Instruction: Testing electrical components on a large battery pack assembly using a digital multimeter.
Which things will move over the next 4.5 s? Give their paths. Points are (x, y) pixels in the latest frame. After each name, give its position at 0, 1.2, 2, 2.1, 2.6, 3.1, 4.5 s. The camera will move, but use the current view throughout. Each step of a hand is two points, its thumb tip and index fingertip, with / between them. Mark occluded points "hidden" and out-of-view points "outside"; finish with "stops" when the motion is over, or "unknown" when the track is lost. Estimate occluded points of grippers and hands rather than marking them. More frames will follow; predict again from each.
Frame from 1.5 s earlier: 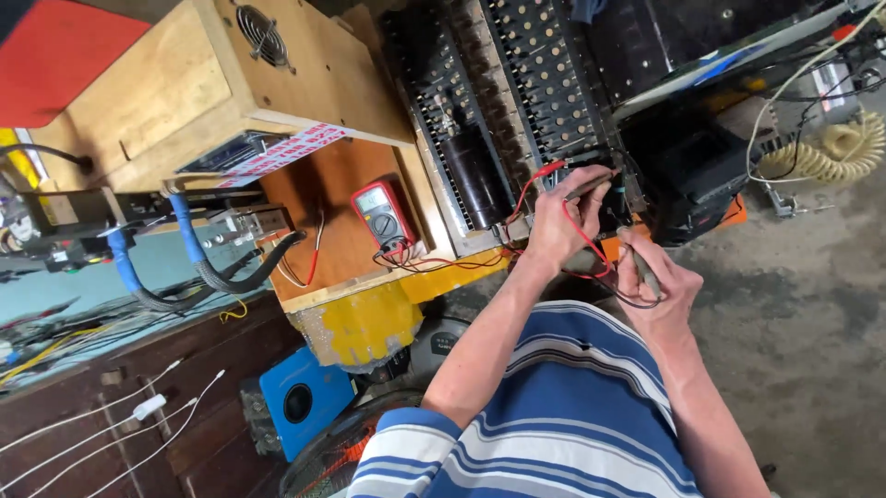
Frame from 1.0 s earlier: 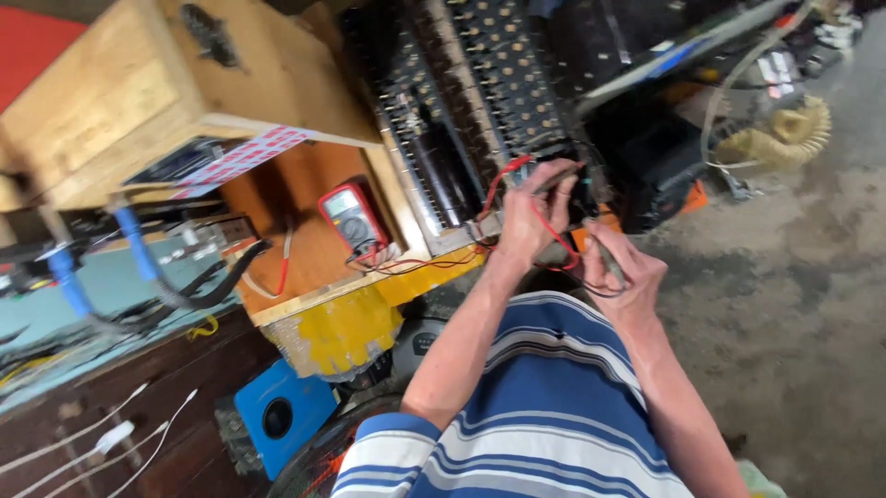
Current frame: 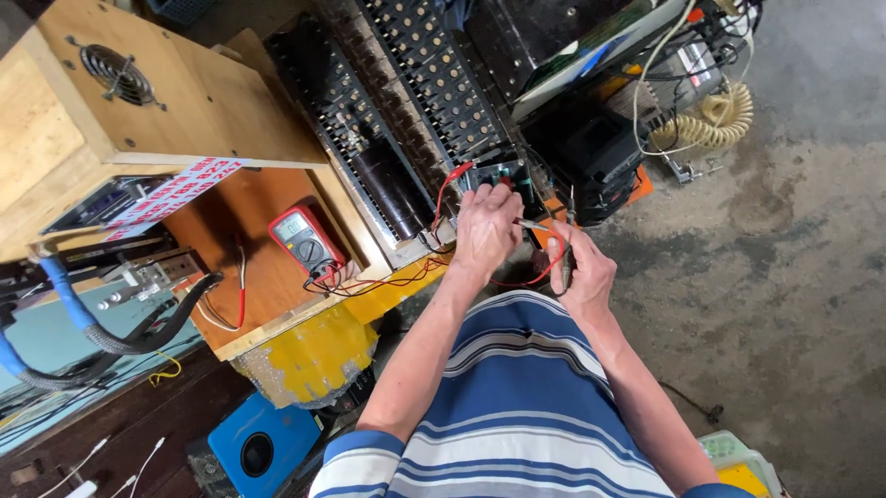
multimeter probe with red lead: (532, 225) (423, 262) (429, 259) (427, 260) (431, 265) (428, 262) (423, 264)
multimeter probe with black lead: (566, 259) (539, 242) (517, 253) (515, 258) (508, 259) (501, 274) (511, 253)
left hand: (520, 214)/(516, 208) (437, 250)/(439, 236) (448, 248)/(446, 234) (448, 248)/(445, 234) (451, 255)/(450, 242) stops
right hand: (554, 243)/(554, 228) (507, 229)/(502, 219) (490, 239)/(484, 231) (490, 242)/(485, 234) (489, 245)/(480, 236) (487, 251)/(479, 241) (488, 235)/(486, 223)

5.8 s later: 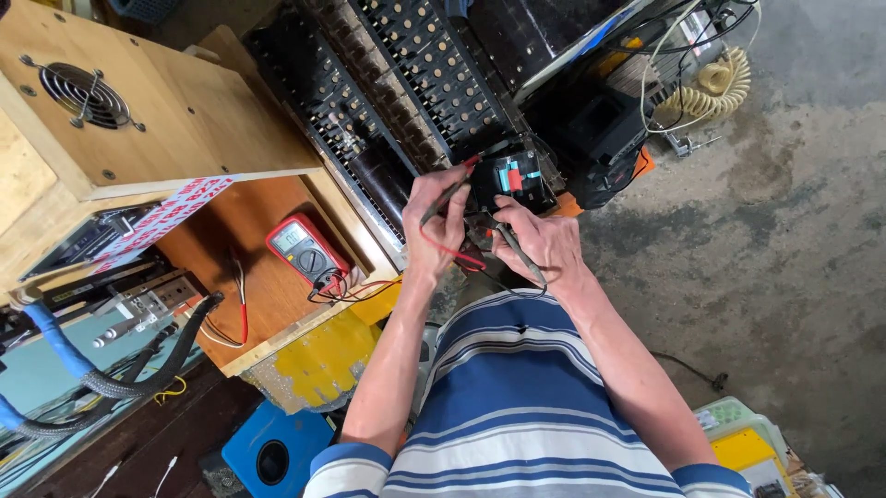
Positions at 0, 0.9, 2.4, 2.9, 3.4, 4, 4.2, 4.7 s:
multimeter probe with red lead: (447, 195) (459, 165) stops
left hand: (464, 187)/(466, 175) (478, 169)/(479, 160) stops

